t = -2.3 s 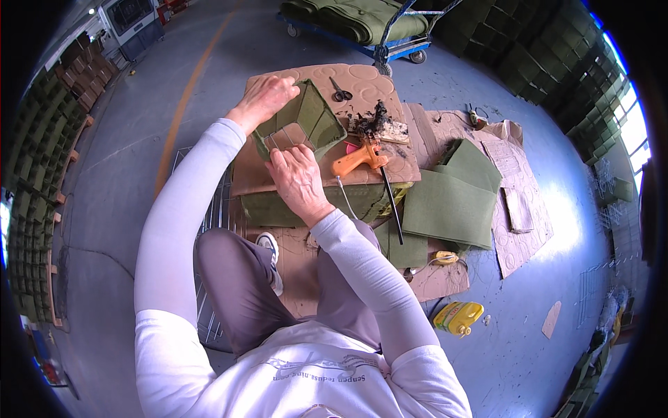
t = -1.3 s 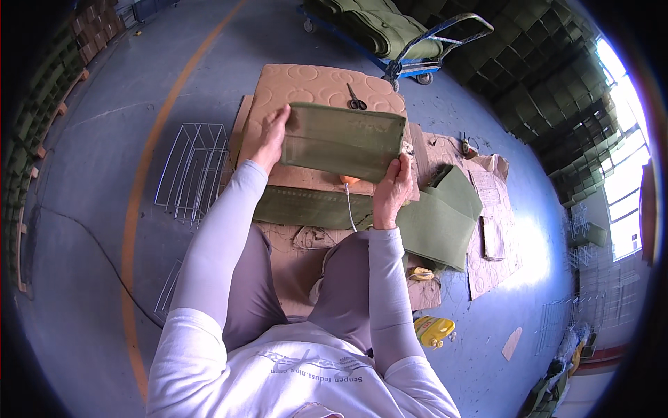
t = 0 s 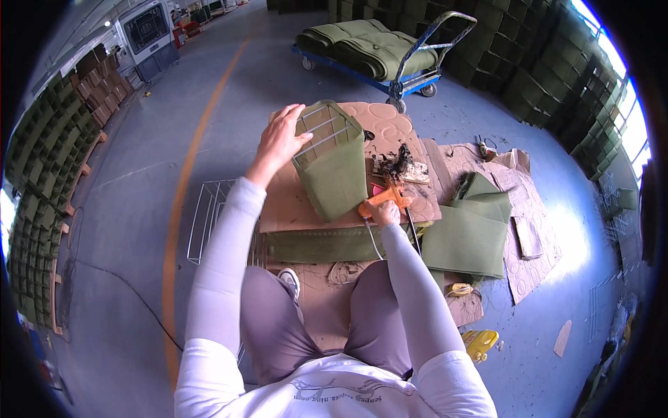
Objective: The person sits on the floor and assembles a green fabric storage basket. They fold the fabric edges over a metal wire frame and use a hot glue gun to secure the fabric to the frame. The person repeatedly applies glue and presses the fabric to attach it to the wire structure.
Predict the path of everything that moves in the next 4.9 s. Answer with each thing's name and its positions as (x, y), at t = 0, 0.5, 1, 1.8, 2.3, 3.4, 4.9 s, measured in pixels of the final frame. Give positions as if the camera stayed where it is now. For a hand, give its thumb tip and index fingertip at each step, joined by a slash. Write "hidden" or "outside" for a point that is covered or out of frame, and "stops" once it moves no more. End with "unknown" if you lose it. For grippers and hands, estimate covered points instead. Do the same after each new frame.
green fabric wire-frame basket: (330, 161) (342, 163) (310, 171) (311, 173) (314, 171) (329, 185) (326, 183)
orange hot glue gun: (389, 194) (388, 196) (401, 195) (404, 188) (437, 202) (388, 259) (386, 262)
left hand: (310, 128)/(303, 106) (343, 123)/(348, 102) (275, 133)/(279, 125) (268, 143)/(268, 134) (278, 137)/(271, 137) (306, 203)/(297, 205) (309, 201)/(300, 204)
right hand: (363, 203)/(380, 208) (364, 199)/(380, 208) (387, 195)/(385, 197) (386, 203)/(386, 194) (429, 212)/(425, 198) (374, 289)/(380, 274) (371, 287)/(375, 279)

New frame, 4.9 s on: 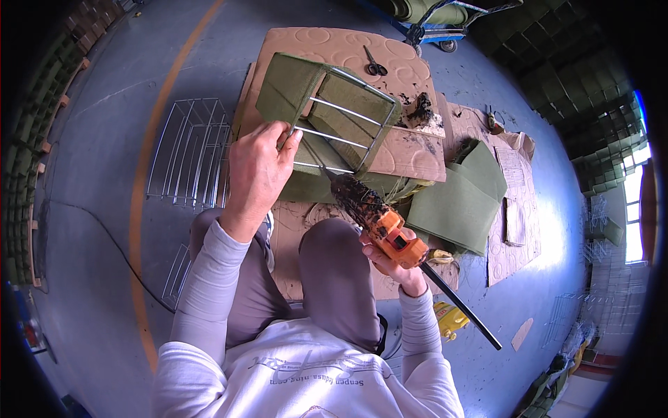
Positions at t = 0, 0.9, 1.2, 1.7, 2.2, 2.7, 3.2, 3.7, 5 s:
orange hot glue gun: (381, 222) (379, 219) (383, 219) (378, 217) (384, 220) (389, 220) (396, 219) (401, 222) (403, 220)
right hand: (359, 249)/(365, 241) (357, 249)/(362, 243) (362, 248)/(366, 239) (356, 249)/(362, 243) (364, 247)/(368, 241) (370, 247)/(374, 241) (377, 247)/(381, 239) (380, 248)/(384, 242) (384, 247)/(390, 239)

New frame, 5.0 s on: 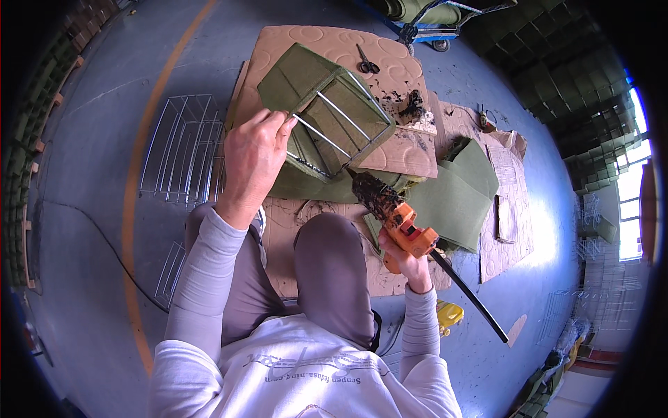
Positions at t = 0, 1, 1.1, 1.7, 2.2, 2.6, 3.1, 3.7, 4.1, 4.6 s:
green fabric wire-frame basket: (325, 109) (325, 108) (325, 108) (326, 109) (330, 111) (334, 113) (345, 113) (354, 113) stops
orange hot glue gun: (396, 214) (403, 208) (404, 207) (407, 209) (402, 211) (399, 214) (405, 212) (413, 211) (419, 212) (424, 211)
left hand: (291, 119)/(282, 119) (294, 119)/(285, 117) (296, 119)/(285, 121) (295, 117)/(287, 111) (299, 114)/(288, 114) (306, 114)/(304, 102) (327, 98)/(327, 85) (335, 87)/(338, 76) stops
right hand: (377, 242)/(382, 233) (383, 235)/(385, 227) (385, 232)/(386, 224) (388, 233)/(390, 224) (384, 236)/(388, 230) (378, 242)/(382, 233) (385, 239)/(389, 231) (392, 235)/(396, 225) (397, 234)/(402, 224) (401, 233)/(407, 222)

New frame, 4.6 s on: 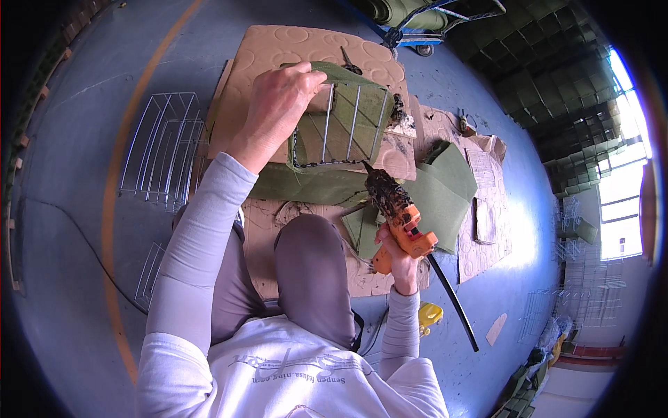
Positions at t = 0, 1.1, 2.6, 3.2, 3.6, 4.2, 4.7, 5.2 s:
orange hot glue gun: (402, 213) (406, 210) (416, 196) (418, 190) (419, 187) (420, 185) stops
right hand: (379, 235)/(385, 224) (383, 231)/(388, 225) (394, 215)/(399, 210) (393, 209)/(399, 203) (394, 208)/(398, 202) (396, 205)/(400, 201) stops

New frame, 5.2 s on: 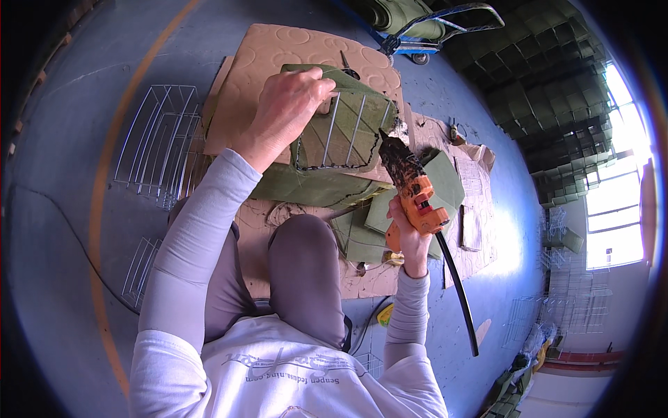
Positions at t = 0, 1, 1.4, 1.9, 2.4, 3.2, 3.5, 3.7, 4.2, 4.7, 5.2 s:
green fabric wire-frame basket: (339, 118) (339, 118) (339, 118) (338, 118) (331, 115) (322, 111) (332, 120) stops
orange hot glue gun: (415, 186) (405, 206) (395, 213) (397, 215) (410, 209) (400, 176) (395, 221) (380, 221) (369, 220) stops
left hand: (321, 93)/(326, 83) (322, 92)/(325, 81) (323, 91)/(326, 82) (324, 92)/(326, 82) (313, 83)/(314, 71) (299, 81)/(298, 70) (315, 96)/(316, 85) (323, 99)/(323, 95) (322, 99)/(323, 87) stops
right hand: (389, 206)/(394, 200) (383, 225)/(387, 221) (373, 235)/(378, 230) (375, 235)/(379, 230) (408, 222)/(402, 207) (396, 176)/(391, 168) (382, 243)/(383, 220) (366, 242)/(367, 224) (353, 241)/(359, 221) (354, 238)/(356, 225) (357, 237)/(357, 227)

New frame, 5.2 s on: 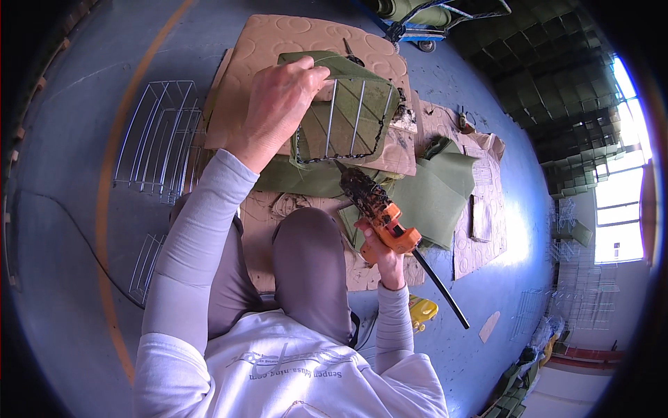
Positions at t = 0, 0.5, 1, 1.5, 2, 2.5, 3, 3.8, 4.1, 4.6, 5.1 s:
green fabric wire-frame basket: (339, 109) (340, 108) (340, 108) (338, 108) (338, 108) (336, 109) (308, 99) (307, 101) (310, 99) (282, 92) (242, 70)
orange hot glue gun: (382, 211) (382, 210) (382, 209) (379, 211) (387, 210) (386, 209) (402, 175) (371, 131) (371, 134) stops
left hand: (321, 82)/(321, 69) (323, 82)/(323, 71) (322, 82)/(322, 71) (319, 81)/(320, 69) (323, 82)/(324, 70) (320, 82)/(320, 68) (281, 59)/(274, 56) (284, 65)/(281, 56) (292, 54)/(291, 45) (283, 34)/(271, 32) outside
right hand: (364, 230)/(365, 219) (363, 229)/(364, 218) (363, 227)/(365, 217) (361, 229)/(362, 219) (367, 228)/(368, 219) (369, 226)/(366, 220) (402, 176)/(393, 168) (380, 130)/(359, 129) (367, 143)/(365, 138) (337, 142)/(337, 117) (440, 269)/(429, 269)

